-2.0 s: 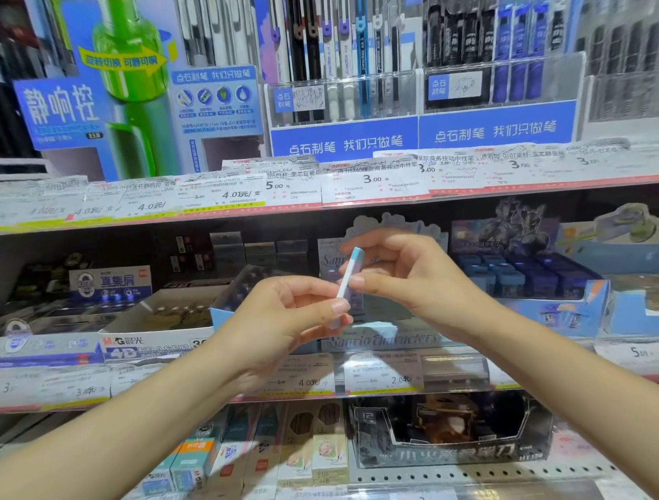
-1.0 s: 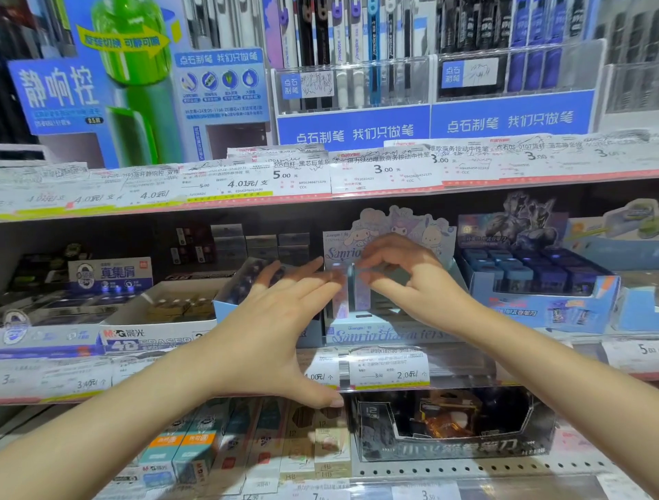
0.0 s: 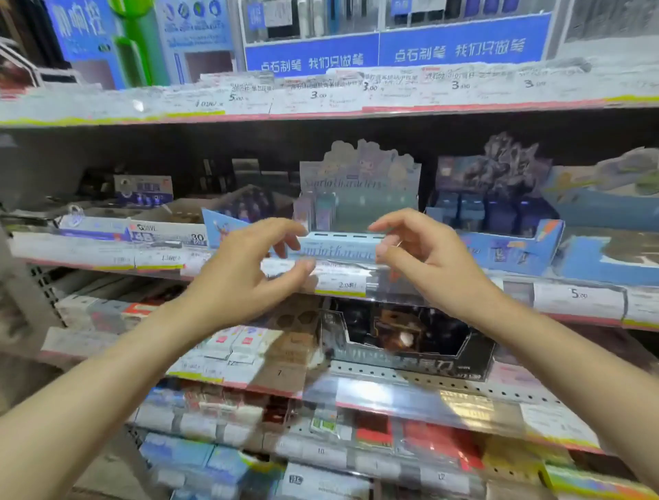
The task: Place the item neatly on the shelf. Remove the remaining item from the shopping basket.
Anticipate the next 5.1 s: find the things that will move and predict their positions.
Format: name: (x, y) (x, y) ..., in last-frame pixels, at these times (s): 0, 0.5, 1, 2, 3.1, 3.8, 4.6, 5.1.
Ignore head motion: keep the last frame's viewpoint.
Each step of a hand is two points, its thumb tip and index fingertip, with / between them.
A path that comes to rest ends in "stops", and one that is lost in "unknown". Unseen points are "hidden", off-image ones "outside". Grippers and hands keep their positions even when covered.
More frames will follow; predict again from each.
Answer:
left hand: (315, 261)/(310, 238) (296, 445)/(291, 437) outside outside outside outside outside outside
right hand: (375, 244)/(366, 231) (347, 445)/(341, 436) outside outside outside outside outside outside

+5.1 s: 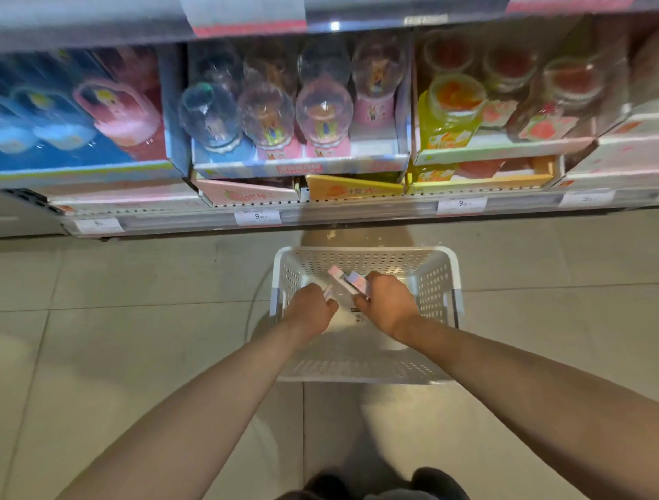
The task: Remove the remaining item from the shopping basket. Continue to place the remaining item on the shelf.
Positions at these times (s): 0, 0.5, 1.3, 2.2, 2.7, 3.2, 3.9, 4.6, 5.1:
blue eraser with pink tip: (341, 278) (338, 119) hidden hidden hidden hidden hidden hidden hidden
pink eraser with purple tip: (358, 281) (440, 163) hidden hidden hidden hidden hidden hidden hidden
left hand: (331, 299)/(323, 302) (290, 183)/(228, 234) unknown
right hand: (357, 292)/(368, 289) (406, 195)/(451, 223) unknown

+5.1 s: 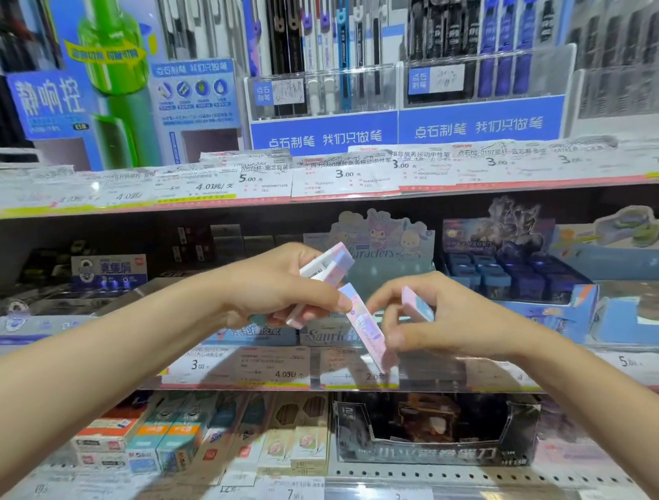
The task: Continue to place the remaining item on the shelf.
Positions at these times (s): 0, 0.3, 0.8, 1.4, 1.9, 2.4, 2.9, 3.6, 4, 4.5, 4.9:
pink eraser with purple tip: (364, 327) (374, 305) (368, 265) (357, 271) (358, 272) (359, 271) (357, 281) hidden hidden (356, 280) hidden
blue eraser with pink tip: hidden hidden hidden hidden hidden hidden hidden (361, 281) (357, 299) (367, 264) (357, 275)
blue eraser with pink tip: (417, 305) (402, 287) (380, 249) (373, 258) (374, 254) (380, 249) (373, 272) (382, 277) (389, 280) (390, 256) (377, 268)
left hand: (351, 312)/(326, 312) (357, 300)/(329, 306) (315, 313)/(343, 273) (310, 313)/(341, 269) (305, 313)/(348, 271) (307, 311)/(349, 270) (304, 313)/(343, 270) (357, 271)/(332, 298) (355, 277)/(324, 301) (316, 314)/(338, 297) (308, 311)/(349, 268)
right hand: (374, 353)/(363, 329) (363, 308)/(351, 267) (358, 260)/(359, 234) (352, 263)/(348, 244) (351, 263)/(344, 248) (354, 261)/(350, 248) (361, 279)/(344, 263) (332, 300)/(341, 300) (350, 290)/(340, 279) (364, 263)/(360, 232) (354, 274)/(348, 244)

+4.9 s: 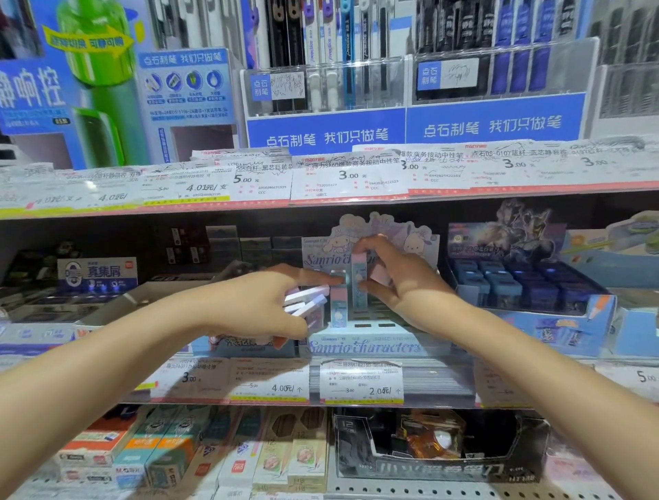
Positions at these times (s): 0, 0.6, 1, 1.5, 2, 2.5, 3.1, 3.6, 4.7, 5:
blue eraser with pink tip: (359, 282) (360, 290) (360, 296) (360, 295) (360, 295) hidden hidden hidden hidden hidden
blue eraser with pink tip: (380, 274) (384, 263) (382, 277) (400, 289) (386, 280) (360, 284) (361, 287) (361, 297) stops
pink eraser with purple tip: hidden hidden hidden hidden hidden hidden hidden hidden (360, 283) (380, 270)
blue eraser with pink tip: hidden hidden hidden hidden hidden hidden hidden hidden (318, 277) (304, 272)
left hand: (307, 321)/(351, 275) (311, 318)/(351, 282) (307, 324)/(348, 279) (309, 322)/(353, 281) (308, 320)/(346, 275) (310, 321)/(350, 273) (308, 323)/(352, 272) (315, 323)/(338, 290) (350, 304)/(350, 313) (328, 289)/(328, 305)
right hand: (356, 280)/(349, 249) (360, 274)/(354, 268) (357, 271)/(356, 282) (376, 261)/(352, 281) (358, 259)/(364, 264) (353, 259)/(337, 244) (360, 268)/(349, 255) (391, 271)/(353, 272) (367, 277)/(354, 241) (375, 259)/(372, 234)

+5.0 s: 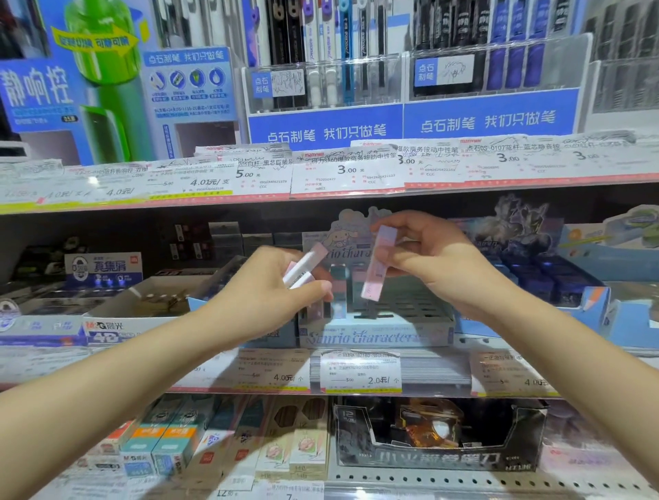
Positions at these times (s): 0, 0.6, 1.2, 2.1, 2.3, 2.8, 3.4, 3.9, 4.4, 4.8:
pink eraser with purple tip: (379, 263) (357, 282) (358, 287) hidden hidden hidden hidden hidden hidden hidden
blue eraser with pink tip: (305, 265) (315, 291) (316, 278) (353, 288) (350, 287) (364, 285) (358, 295) hidden hidden hidden
pink eraser with teal tip: hidden hidden hidden (255, 353) (261, 349) hidden hidden (321, 282) (365, 286) (377, 300)
blue eraser with pink tip: hidden hidden hidden (294, 286) (295, 288) hidden hidden (323, 268) (293, 280) (311, 282)
left hand: (328, 282)/(328, 297) (301, 298)/(320, 298) (307, 294)/(303, 302) (334, 294)/(328, 314) (344, 305)/(328, 313) (294, 293)/(343, 270) (294, 287)/(351, 278) (340, 302)/(355, 256) (342, 297)/(338, 314) (358, 296)/(360, 296)
right hand: (374, 252)/(371, 227) (353, 276)/(351, 256) (361, 244)/(347, 259) (376, 277)/(364, 268) (359, 276)/(352, 249) (364, 271)/(364, 255) (385, 285)/(346, 287) (317, 284)/(320, 272) (384, 287)/(380, 263) (368, 288)/(356, 297)

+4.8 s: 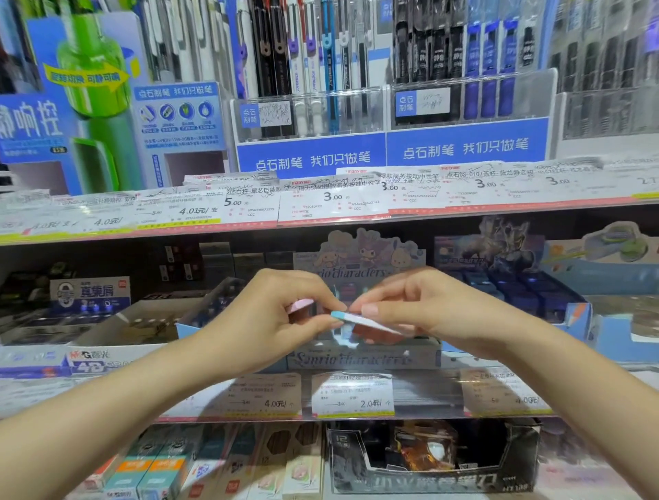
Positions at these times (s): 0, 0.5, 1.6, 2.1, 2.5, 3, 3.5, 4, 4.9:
pink eraser with teal tip: (366, 323) (398, 287) (369, 294) (368, 304) hidden hidden hidden hidden hidden
blue eraser with pink tip: (300, 306) (309, 314) (308, 312) (306, 314) (314, 297) (353, 304) (359, 296) (373, 285) (369, 301)
left hand: (346, 320)/(349, 319) (311, 314)/(358, 287) (309, 308)/(360, 290) (307, 313)/(359, 294) (334, 318)/(340, 291) (349, 331)/(346, 315) (351, 310)/(354, 313) (324, 345)/(356, 288) (319, 350)/(365, 298)
right hand: (357, 311)/(345, 320) (381, 274)/(368, 257) (376, 284)/(362, 277) (388, 288)/(367, 275) (345, 294)/(341, 285) (360, 285)/(358, 286) (356, 293)/(352, 255) (372, 283)/(370, 257) (402, 293)/(366, 281)

